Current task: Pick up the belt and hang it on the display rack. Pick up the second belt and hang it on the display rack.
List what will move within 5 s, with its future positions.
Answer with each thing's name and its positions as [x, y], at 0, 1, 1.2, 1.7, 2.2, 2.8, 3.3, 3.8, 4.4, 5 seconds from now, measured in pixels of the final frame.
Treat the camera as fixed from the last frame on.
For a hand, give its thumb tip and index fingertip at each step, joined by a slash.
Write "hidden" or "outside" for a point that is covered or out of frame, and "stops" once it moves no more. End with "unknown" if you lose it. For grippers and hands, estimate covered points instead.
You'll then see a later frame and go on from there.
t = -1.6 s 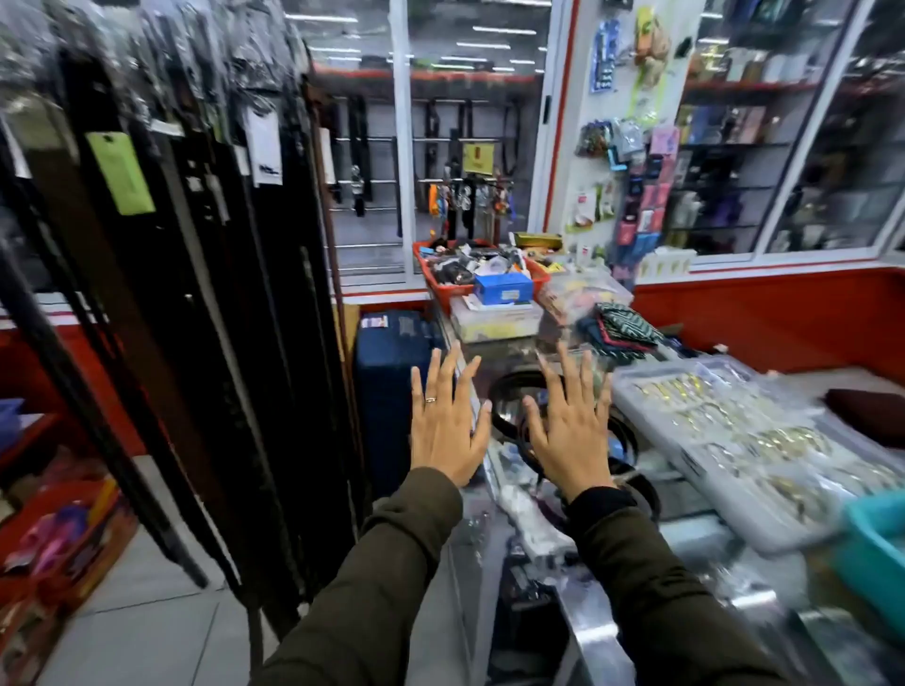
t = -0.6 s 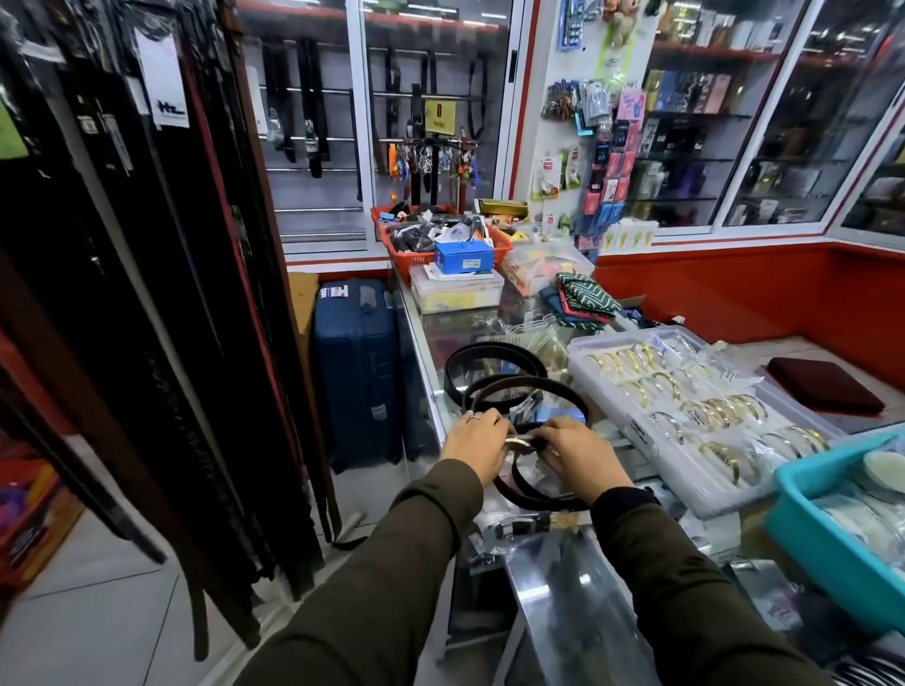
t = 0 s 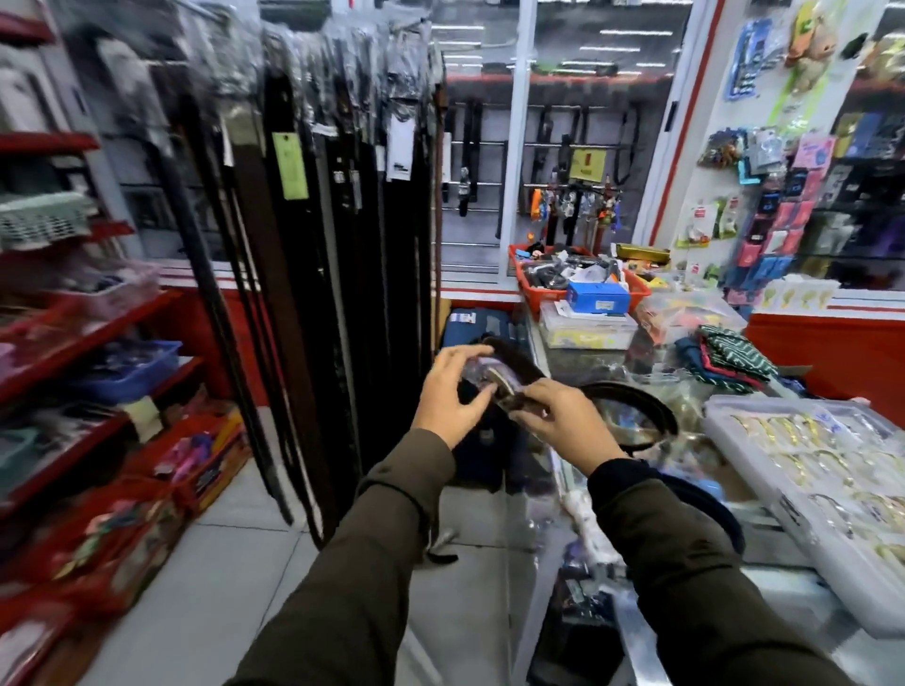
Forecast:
dark leather belt with ornate buckle: [506, 376] [355, 404] [306, 356] [243, 296] [256, 295] [262, 313] stops
dark brown belt with silver buckle: [693, 512] [693, 512] [693, 512] [693, 512] [693, 512] [693, 512] [693, 512] [693, 512] [672, 522] [537, 469]
left hand: [492, 385]/[490, 353] [322, 245]/[321, 233] [253, 177]/[248, 163] [128, 44]/[140, 47] [174, 80]/[182, 83] [307, 241]/[286, 197] [473, 388]/[470, 353] [629, 556]/[645, 510] [624, 548]/[641, 528] [523, 426]/[515, 433]
right hand: [513, 414]/[517, 397] [338, 248]/[345, 233] [273, 183]/[283, 169] [163, 49]/[171, 53] [202, 84]/[208, 86] [351, 232]/[361, 185] [504, 397]/[513, 357] [673, 573]/[664, 527] [667, 573]/[656, 554] [539, 462]/[542, 445]

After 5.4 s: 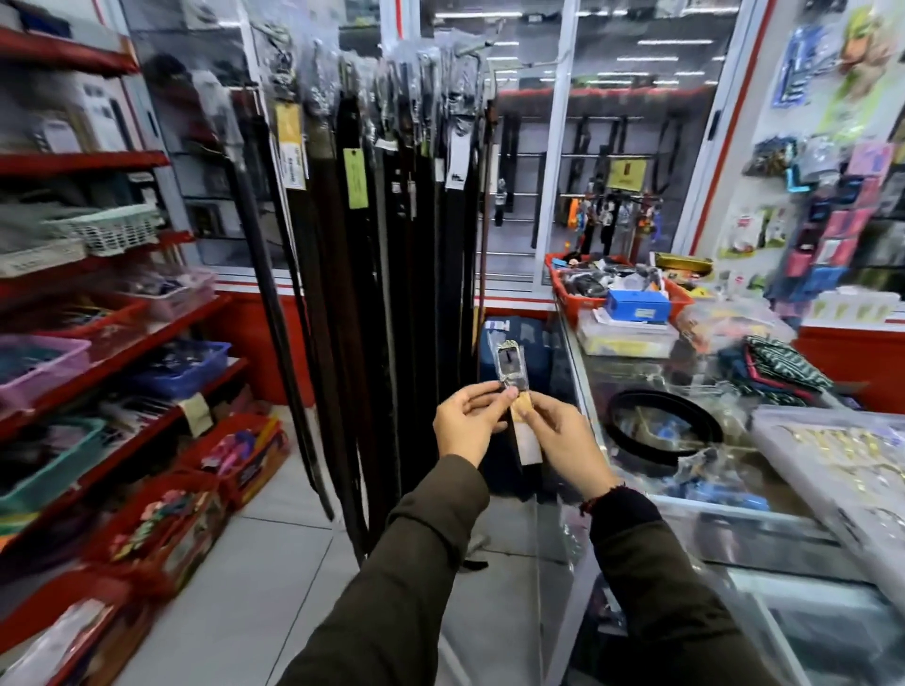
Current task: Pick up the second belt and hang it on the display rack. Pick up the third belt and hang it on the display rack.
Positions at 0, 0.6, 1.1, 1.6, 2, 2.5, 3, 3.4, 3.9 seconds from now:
dark brown belt with silver buckle: [523, 446] [414, 410] [309, 307] [307, 298] [334, 293] stops
left hand: [512, 393]/[500, 387] [400, 284]/[397, 266] [270, 99]/[270, 99] [264, 100]/[267, 104] [301, 141]/[274, 109] [456, 305]/[444, 265] [606, 418]/[597, 383] [683, 468]/[658, 442] [629, 444]/[626, 439]
right hand: [518, 405]/[505, 391] [418, 291]/[416, 277] [303, 119]/[304, 108] [291, 114]/[293, 111] [345, 156]/[341, 138] [479, 300]/[489, 269] [648, 426]/[647, 385] [703, 475]/[693, 449] [674, 462]/[666, 449]

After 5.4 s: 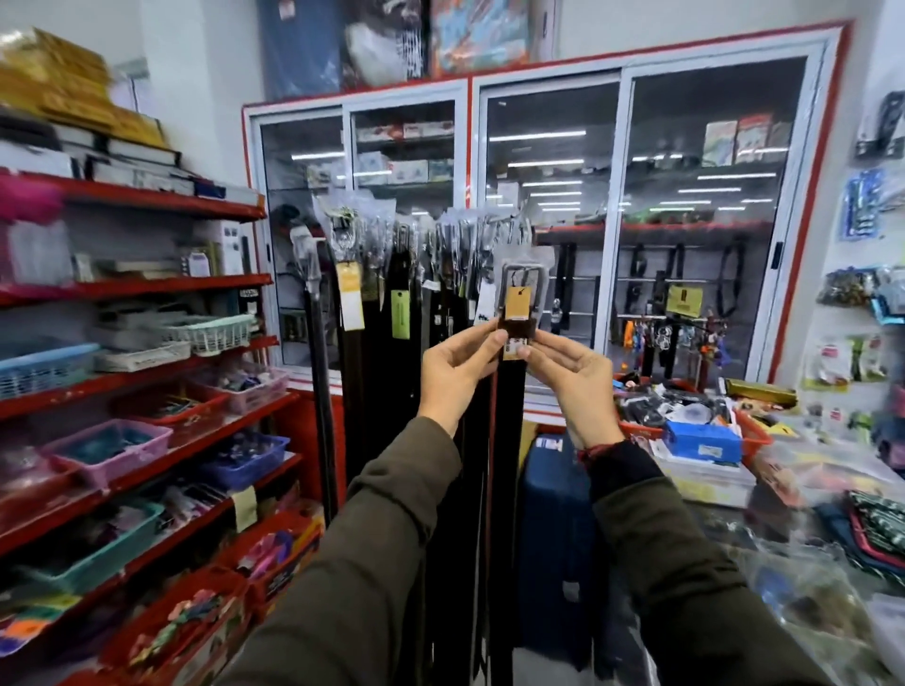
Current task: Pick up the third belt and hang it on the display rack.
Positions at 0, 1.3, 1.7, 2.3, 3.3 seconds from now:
black belt with silver buckle: [508, 474] [499, 398] stops
left hand: [500, 340]/[497, 324] [500, 281]/[495, 239] [485, 293]/[479, 248] [364, 280]/[346, 231] [343, 303]/[339, 259]
right hand: [524, 355]/[528, 334] [526, 290]/[537, 251] [502, 294]/[514, 251] [403, 288]/[420, 241] [366, 321]/[364, 272]

